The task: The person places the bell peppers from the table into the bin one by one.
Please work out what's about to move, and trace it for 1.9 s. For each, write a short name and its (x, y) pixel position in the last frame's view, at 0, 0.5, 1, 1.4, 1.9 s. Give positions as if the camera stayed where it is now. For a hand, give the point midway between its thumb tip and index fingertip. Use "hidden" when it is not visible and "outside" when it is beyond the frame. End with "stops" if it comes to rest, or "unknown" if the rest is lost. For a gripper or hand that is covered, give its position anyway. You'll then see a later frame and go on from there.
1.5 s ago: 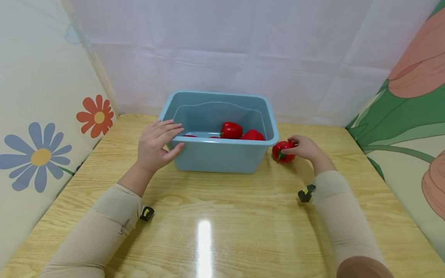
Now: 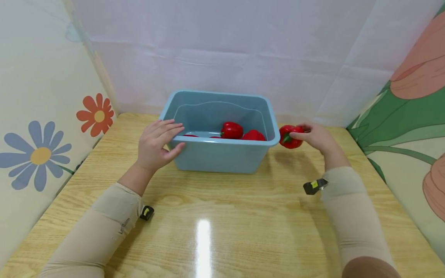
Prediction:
red bell pepper: (291, 137) (297, 128) (301, 116) (298, 104) hidden
right hand: (286, 131) (294, 122) (299, 110) (297, 98) unknown

